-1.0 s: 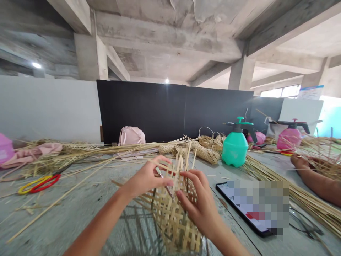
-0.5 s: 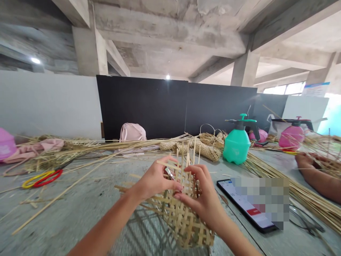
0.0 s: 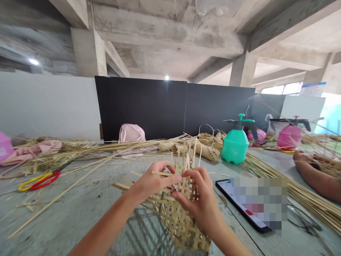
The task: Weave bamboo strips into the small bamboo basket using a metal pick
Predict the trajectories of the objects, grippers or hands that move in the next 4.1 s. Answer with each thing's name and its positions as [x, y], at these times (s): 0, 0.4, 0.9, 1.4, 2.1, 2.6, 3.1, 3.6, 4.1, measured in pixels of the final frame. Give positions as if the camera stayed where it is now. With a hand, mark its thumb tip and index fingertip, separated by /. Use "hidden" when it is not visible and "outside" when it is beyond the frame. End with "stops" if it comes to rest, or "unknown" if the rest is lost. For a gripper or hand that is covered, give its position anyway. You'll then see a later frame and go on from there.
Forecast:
small woven bamboo basket: [181, 212] [185, 211] [188, 214] [189, 212] [189, 212] [189, 212] [188, 213] [185, 213] [182, 207]
long silver metal clip: [173, 185] [176, 190] [180, 194] [179, 195] [179, 193] [179, 192] [177, 193] [179, 194] [172, 185]
left hand: [180, 180]/[175, 173] [182, 179]/[179, 184] [184, 181]/[183, 187] [184, 182]/[182, 187] [185, 179]/[183, 181] [182, 179]/[185, 172] [180, 181]/[179, 179] [182, 179]/[185, 166] [176, 173]/[177, 164]
right hand: [176, 190]/[182, 179] [188, 182]/[184, 170] [195, 176]/[190, 176] [193, 175]/[191, 179] [193, 173]/[191, 181] [192, 173]/[191, 180] [190, 173]/[188, 181] [192, 177]/[188, 180] [181, 184]/[186, 170]

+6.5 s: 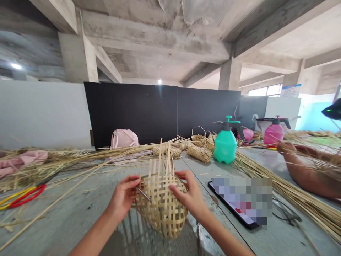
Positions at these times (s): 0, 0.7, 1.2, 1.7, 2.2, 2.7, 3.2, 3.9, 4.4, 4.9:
small woven bamboo basket: [161, 203] [159, 206] [161, 211] [160, 211] [159, 219] [159, 220] [158, 223] [156, 222] [154, 227] [153, 225]
long silver metal clip: [143, 193] [138, 200] [139, 204] [139, 204] [140, 208] [138, 210] stops
left hand: [141, 183]/[138, 178] [136, 190]/[131, 186] [137, 191]/[132, 187] [136, 191]/[130, 191] [137, 193]/[132, 191] [136, 191]/[132, 189] [135, 191]/[133, 195] [134, 189]/[131, 193] [136, 187]/[133, 193] [136, 185]/[135, 191]
right hand: [173, 185]/[175, 175] [168, 187]/[169, 177] [170, 188]/[167, 179] [170, 187]/[164, 179] [167, 191]/[159, 186] [166, 193]/[155, 183] [164, 198]/[156, 185] [173, 193]/[167, 195] [159, 223]/[162, 209] [158, 220]/[159, 208]

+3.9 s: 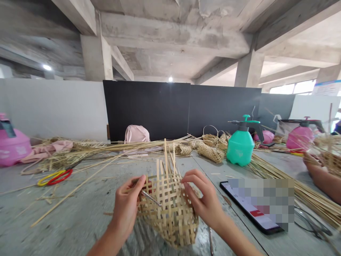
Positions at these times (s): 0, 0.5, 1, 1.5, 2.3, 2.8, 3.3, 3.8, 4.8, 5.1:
long silver metal clip: [151, 198] [153, 199] [153, 198] [155, 195] [158, 203] [158, 201] [158, 203] stops
left hand: [149, 179]/[146, 182] [152, 177]/[149, 182] [151, 175]/[149, 181] [155, 177]/[153, 183] [156, 180]/[155, 184] [155, 178]/[154, 183] [157, 180]/[154, 184] [156, 180]/[154, 184] [156, 181]/[153, 188] [154, 182]/[152, 188]
right hand: [186, 186]/[180, 187] [172, 212]/[175, 200] [171, 209]/[173, 199] [162, 213]/[159, 201] [157, 216]/[162, 209] [166, 216]/[168, 197] [164, 215]/[166, 201] [163, 211]/[162, 201] [174, 200]/[171, 197] [172, 201]/[176, 199]

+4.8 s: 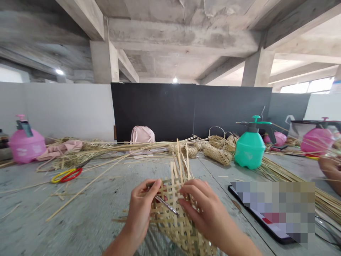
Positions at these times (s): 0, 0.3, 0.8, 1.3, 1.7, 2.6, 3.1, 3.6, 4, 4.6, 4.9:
small woven bamboo basket: [177, 217] [177, 216] [178, 217] [177, 216] [179, 219] [181, 218] [184, 220] [182, 219] [183, 218] [182, 219] [184, 221]
left hand: [164, 181]/[161, 188] [162, 182]/[160, 188] [163, 180]/[160, 185] [164, 181]/[161, 186] [168, 185]/[165, 192] [168, 184]/[165, 191] [167, 184]/[164, 191] [167, 184]/[164, 192] [167, 184]/[163, 193] [169, 185]/[165, 190] [172, 188]/[169, 192]
right hand: [182, 201]/[180, 198] [181, 203]/[185, 200] [175, 201]/[186, 200] [180, 199]/[182, 198] [180, 204]/[179, 195] [185, 201]/[188, 199] [187, 200]/[196, 199] [189, 200]/[187, 192] [181, 203]/[184, 193] [178, 205]/[176, 191] [175, 204]/[175, 197]

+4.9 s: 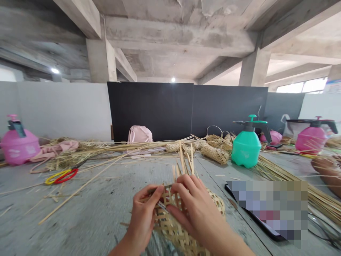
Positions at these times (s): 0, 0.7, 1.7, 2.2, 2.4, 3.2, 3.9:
small woven bamboo basket: [179, 222] [180, 220] [180, 219] [180, 222] [181, 223] [187, 219] [181, 222]
long silver metal clip: [162, 206] [161, 206] [168, 209] [169, 215] [170, 217] [162, 225] [159, 228]
left hand: [167, 188]/[164, 192] [163, 192]/[162, 192] [162, 192]/[159, 190] [160, 200]/[156, 210] [159, 202]/[157, 210] [168, 206]/[168, 219] [162, 206]/[162, 209]
right hand: [170, 204]/[170, 197] [169, 204]/[174, 201] [177, 202]/[175, 185] [177, 206]/[172, 190] [178, 207]/[174, 192] [198, 184]/[192, 185] [195, 195]/[184, 199]

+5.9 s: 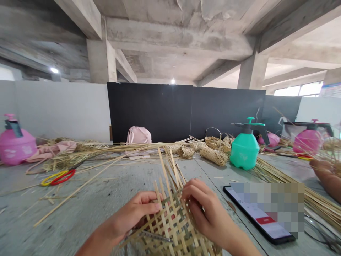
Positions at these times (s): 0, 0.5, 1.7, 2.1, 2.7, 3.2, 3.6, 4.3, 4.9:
small woven bamboo basket: [177, 225] [177, 227] [175, 203] [174, 199] [174, 201] [175, 207] [175, 207] [176, 209] [175, 211]
long silver metal clip: [157, 236] [157, 236] hidden hidden [165, 190] [168, 194] [168, 197] [162, 183] [172, 190]
long silver metal clip: hidden hidden [216, 247] [216, 247] [222, 250] [211, 188] [218, 179] hidden hidden
left hand: [164, 207]/[164, 200] [166, 207]/[168, 202] [145, 199]/[152, 200] [172, 183]/[167, 192] [182, 185]/[171, 181] [185, 192]/[173, 189] [178, 185]/[176, 190] [165, 191]/[172, 165] [176, 184]/[177, 180]
right hand: [191, 201]/[184, 207] [189, 208]/[183, 214] [197, 185]/[189, 183] [213, 223]/[212, 221] [219, 239]/[217, 237] [212, 187]/[210, 181] [217, 170]/[221, 171] [211, 242]/[203, 246] [206, 245]/[198, 246]

